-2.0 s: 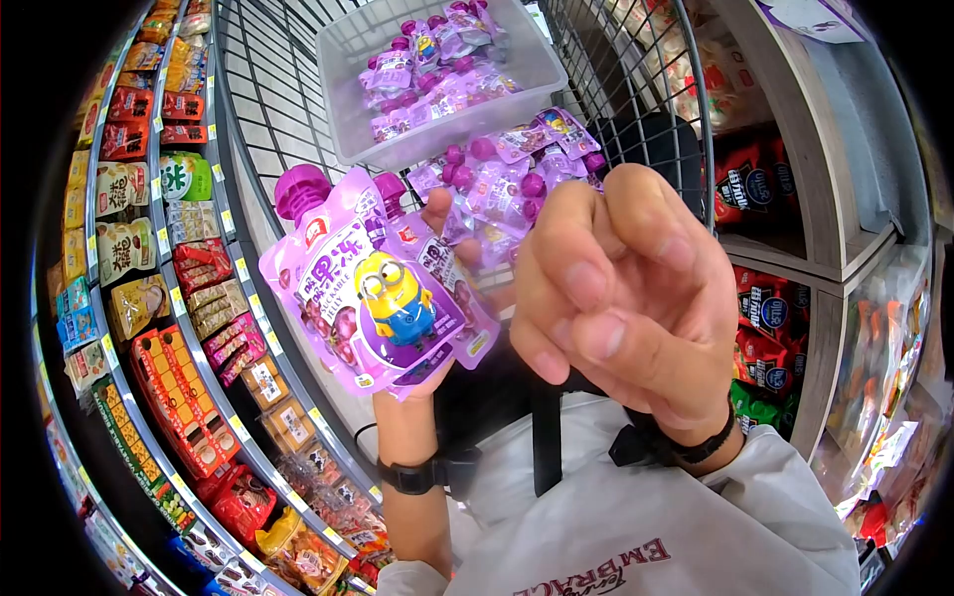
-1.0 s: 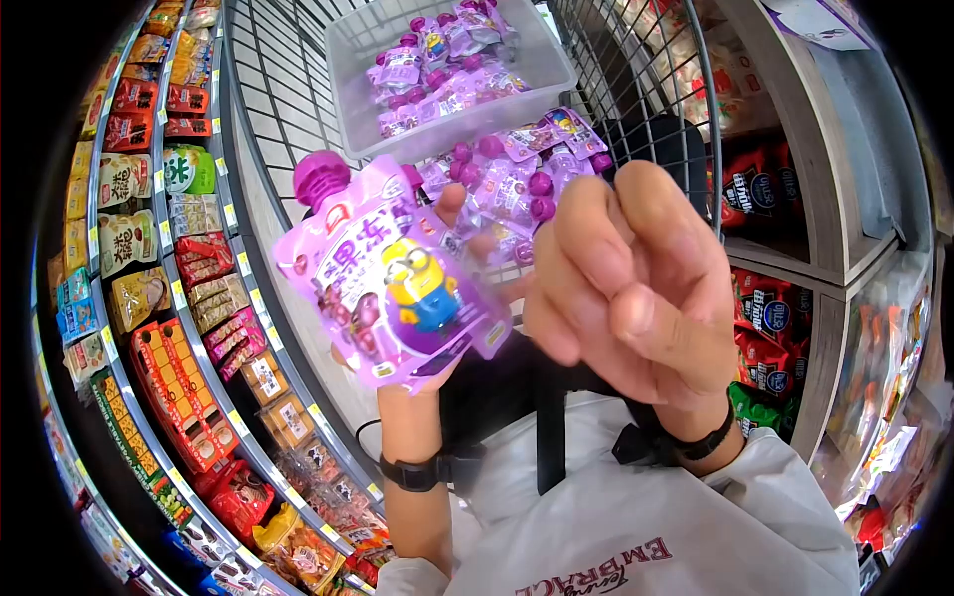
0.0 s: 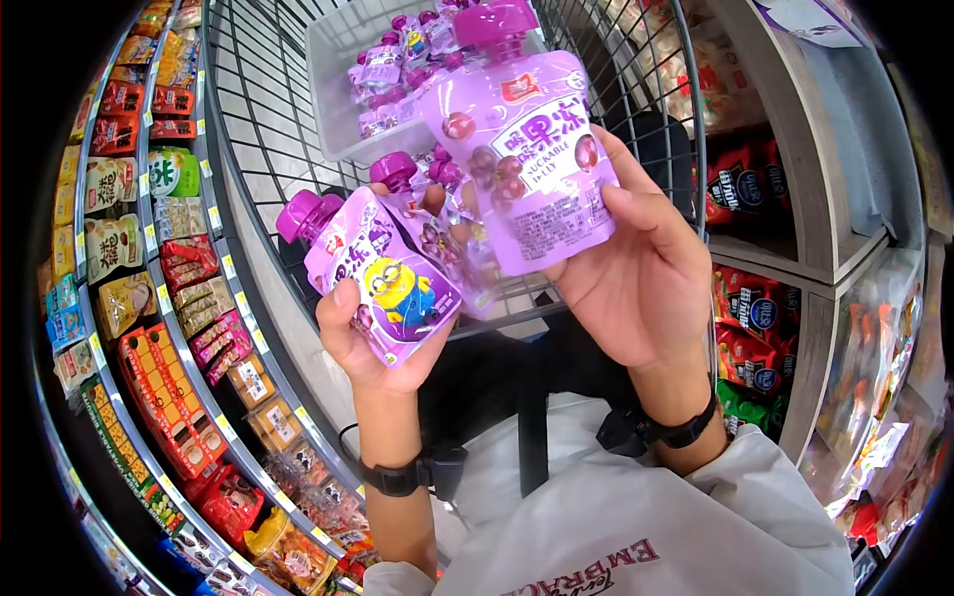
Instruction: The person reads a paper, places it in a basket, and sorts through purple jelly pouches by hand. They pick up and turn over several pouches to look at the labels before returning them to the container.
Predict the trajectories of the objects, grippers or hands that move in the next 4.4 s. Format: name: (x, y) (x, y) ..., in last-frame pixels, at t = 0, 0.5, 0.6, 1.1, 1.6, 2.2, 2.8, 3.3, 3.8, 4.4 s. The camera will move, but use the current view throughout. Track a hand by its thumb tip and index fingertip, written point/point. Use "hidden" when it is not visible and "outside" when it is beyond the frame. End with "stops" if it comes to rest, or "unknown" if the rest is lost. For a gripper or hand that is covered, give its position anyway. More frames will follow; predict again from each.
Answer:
purple grape jelly pouch: (379, 280) (384, 281) (385, 281) (384, 277) (404, 292) (398, 280) (430, 243) (409, 244) (433, 245) (437, 239)
purple grape jelly pouch: (525, 156) (529, 163) (531, 163) (547, 157) hidden hidden hidden hidden hidden hidden
purple grape jelly pouch: (444, 246) (450, 247) (451, 247) (446, 247) (496, 220) (513, 208) (473, 224) (542, 197) (551, 206) (552, 207)
left hand: (337, 278)/(384, 184) (331, 285)/(395, 194) (332, 287)/(397, 191) (344, 279)/(402, 188) (388, 310)/(422, 187) (371, 295)/(411, 177) (407, 220)/(440, 172) (354, 243)/(425, 172) (419, 219)/(441, 178) (441, 217)/(447, 176)
right hand: (626, 182)/(574, 119) (636, 187)/(569, 117) (640, 189)/(571, 117) (646, 184)/(586, 120) (513, 255)/(510, 188) (574, 227)/(557, 166) (483, 277)/(487, 198) (573, 206)/(561, 150) (571, 192)/(557, 154) (562, 199)/(555, 154)

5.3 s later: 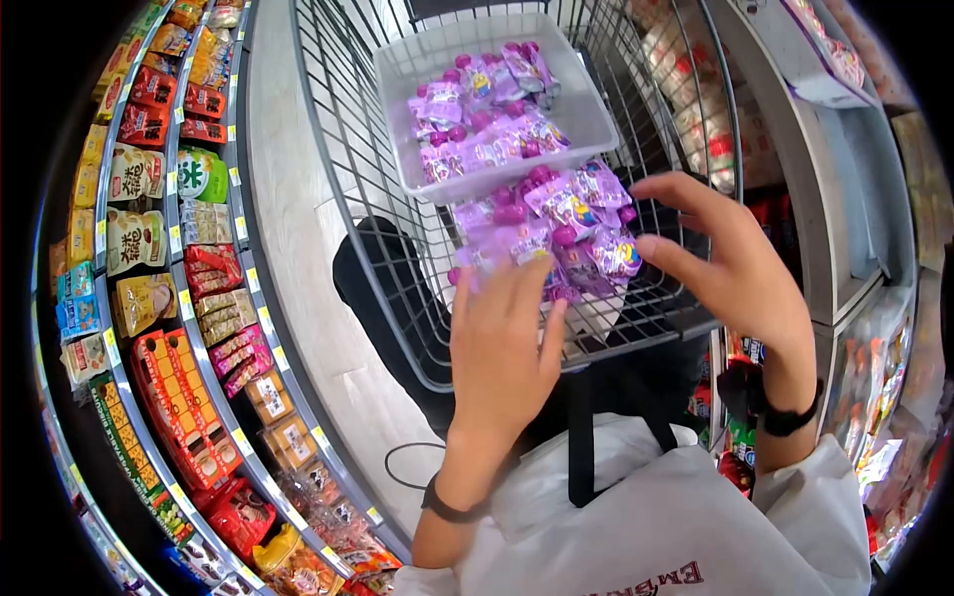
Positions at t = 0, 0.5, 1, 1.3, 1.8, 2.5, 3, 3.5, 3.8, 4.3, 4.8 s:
purple grape jelly pouch: (504, 261) (468, 254) (468, 254) (468, 254) (468, 254) hidden hidden hidden hidden hidden hidden
purple grape jelly pouch: hidden hidden (527, 141) (511, 145) (494, 157) (514, 163) (636, 243) (656, 262) (659, 270) hidden hidden
purple grape jelly pouch: hidden hidden hidden hidden hidden (443, 194) (455, 275) (472, 270) (468, 270) (484, 273) (569, 234)
purple grape jelly pouch: hidden hidden hidden hidden hidden hidden (519, 295) (535, 295) (532, 297) (533, 318) (521, 305)
left hand: (565, 300)/(539, 245) (558, 319)/(539, 285) stops
right hand: (648, 235)/(656, 181) (496, 154)/(529, 103) (487, 133)/(508, 119) (483, 143)/(507, 124) (453, 168)/(473, 124) (482, 202)/(484, 138) (642, 198)/(587, 190) (656, 257)/(610, 199) (669, 272)/(605, 194) (624, 229)/(652, 171) (587, 266)/(592, 219)

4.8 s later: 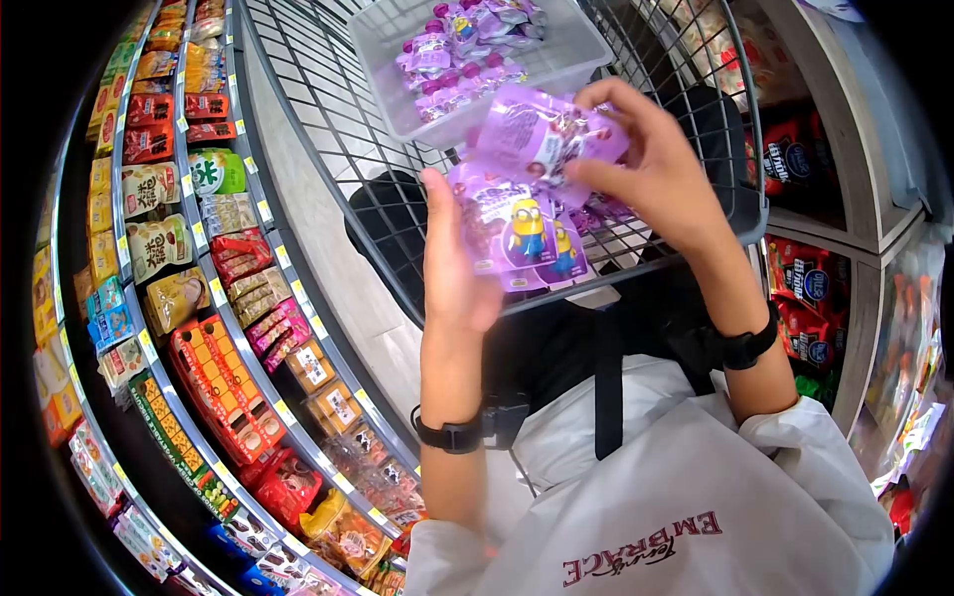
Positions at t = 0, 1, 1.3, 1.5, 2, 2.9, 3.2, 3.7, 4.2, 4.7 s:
purple grape jelly pouch: (546, 140) (574, 140) (573, 144) (572, 144) (590, 136) hidden hidden hidden hidden hidden
purple grape jelly pouch: (504, 225) (508, 224) (506, 224) (504, 225) (507, 222) (559, 131) (570, 117) (583, 108) (579, 108) (601, 138)
purple grape jelly pouch: (560, 249) (561, 252) (563, 253) (561, 252) (563, 247) (515, 175) (494, 166) (500, 171) (501, 170) (487, 167)
left hand: (423, 165)/(507, 145) (528, 192)/(497, 154) (532, 197)/(492, 154) (533, 198)/(492, 155) (526, 195)/(493, 152) (511, 182)/(520, 156) (466, 175)/(486, 148) (462, 174)/(494, 155) (463, 175)/(494, 160) (458, 180)/(483, 162)
right hand: (571, 172)/(571, 122) (580, 152)/(575, 92) (580, 158)/(580, 89) (580, 161)/(576, 87) (594, 159)/(589, 85) (556, 160)/(539, 124) (563, 124)/(552, 109) (594, 103)/(576, 95) (610, 94)/(582, 88) (626, 115)/(612, 103)

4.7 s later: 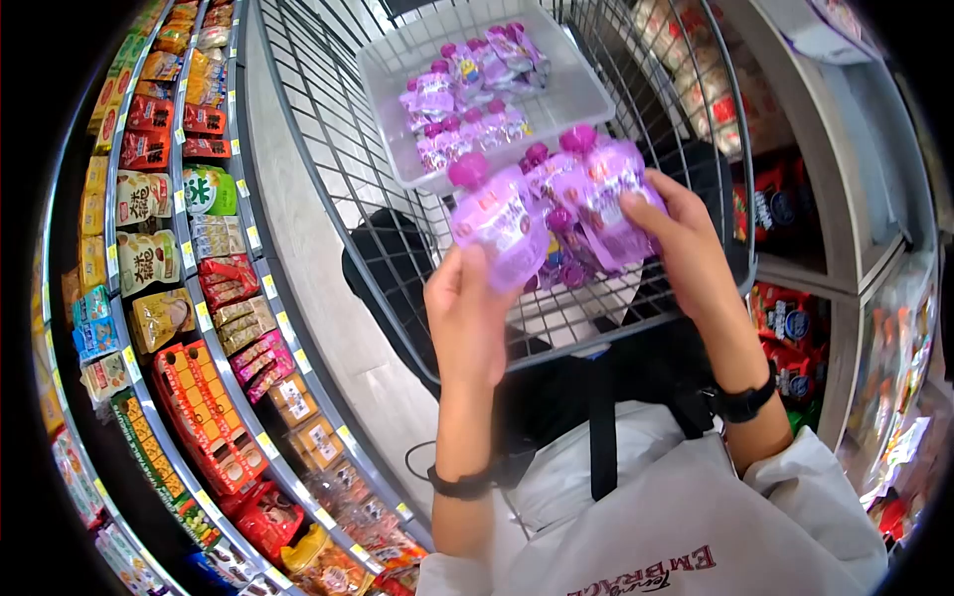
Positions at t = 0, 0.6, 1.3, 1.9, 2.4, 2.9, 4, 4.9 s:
purple grape jelly pouch: hidden hidden hidden hidden (417, 66) (445, 92) (451, 58) (570, 219)
purple grape jelly pouch: hidden hidden hidden hidden hidden hidden (543, 88) (654, 305)
purple grape jelly pouch: hidden hidden hidden (499, 70) (423, 224) (485, 255) (472, 234) (503, 244)
purple grape jelly pouch: hidden hidden hidden hidden hidden hidden (429, 244) (433, 289)
left hand: (471, 240)/(494, 221) (560, 280)/(560, 245) (559, 281)/(559, 246) (551, 270)/(552, 241) (443, 276)/(435, 208) (433, 295)/(477, 239) (428, 250)/(444, 227) (405, 257)/(469, 198)
right hand: (635, 185)/(620, 169) (459, 63)/(502, 28) (457, 69)/(509, 27) (494, 66)/(503, 27) (425, 244)/(389, 140) (435, 84)/(457, 60) (450, 43)/(412, 29) (575, 152)/(552, 164)

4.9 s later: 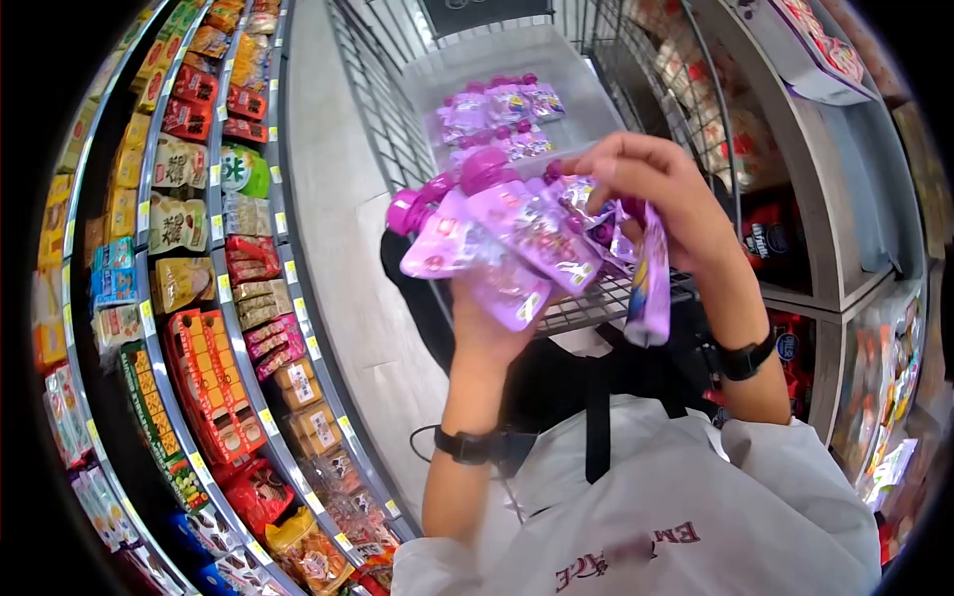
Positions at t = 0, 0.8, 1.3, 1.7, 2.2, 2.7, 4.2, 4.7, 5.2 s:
purple grape jelly pouch: (593, 209) (630, 228) (630, 251) (651, 243) (655, 219) hidden hidden hidden hidden
purple grape jelly pouch: (648, 276) (672, 241) hidden hidden hidden hidden hidden hidden hidden
purple grape jelly pouch: (537, 234) (514, 269) (505, 273) (496, 266) (510, 266) (565, 259) (652, 232) hidden hidden
purple grape jelly pouch: (477, 264) (444, 299) (434, 298) (423, 300) (438, 297) (478, 273) (468, 278) (588, 249) (679, 242)
purple grape jelly pouch: hidden hidden hidden hidden hidden hidden (542, 250) (555, 250) (566, 249)
left hand: (463, 232)/(512, 198) (465, 246)/(533, 215) (468, 254)/(518, 228) (434, 262)/(499, 227) (453, 250)/(518, 219) (456, 248)/(514, 214) (464, 248)/(521, 212) (521, 250)/(532, 217) (512, 236)/(535, 211)
right hand: (600, 165)/(583, 173) (640, 193)/(628, 151) (642, 201)/(640, 171) (656, 194)/(670, 180) (648, 195)/(661, 169) (597, 292)/(600, 223) (677, 230)/(659, 198) (593, 271)/(596, 219) (692, 227)/(685, 185)

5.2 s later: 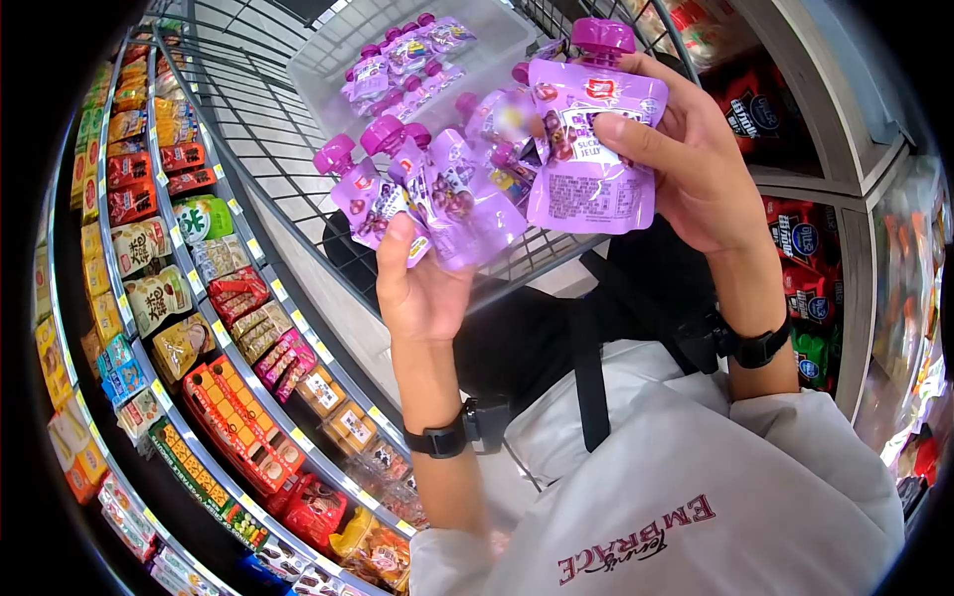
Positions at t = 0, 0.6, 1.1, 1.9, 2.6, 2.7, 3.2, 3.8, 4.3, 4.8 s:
purple grape jelly pouch: (467, 198) (461, 194) (454, 184) (540, 141) hidden hidden hidden hidden hidden hidden
purple grape jelly pouch: (422, 179) (415, 176) (432, 182) (460, 192) (497, 192) (506, 194) (516, 202) (531, 147) hidden hidden
purple grape jelly pouch: (377, 209) (375, 206) (389, 209) (384, 205) (422, 220) (422, 232) (417, 237) (431, 187) (497, 179) (495, 181)
left hand: (384, 213)/(420, 166) (386, 206)/(417, 165) (420, 223)/(442, 165) (407, 197)/(437, 155) (443, 245)/(459, 163) (452, 264)/(467, 167) (447, 272)/(468, 164) (469, 193)/(452, 182) (525, 203)/(493, 166) (528, 214)/(498, 175)
right hand: (602, 119)/(583, 63) (605, 117)/(583, 70) (476, 206)/(498, 149) (572, 155)/(563, 104) (523, 185)/(525, 140) (529, 192)/(530, 146) (543, 195)/(539, 147) (552, 145)/(551, 102) (526, 157)/(518, 137) (532, 167)/(524, 130)

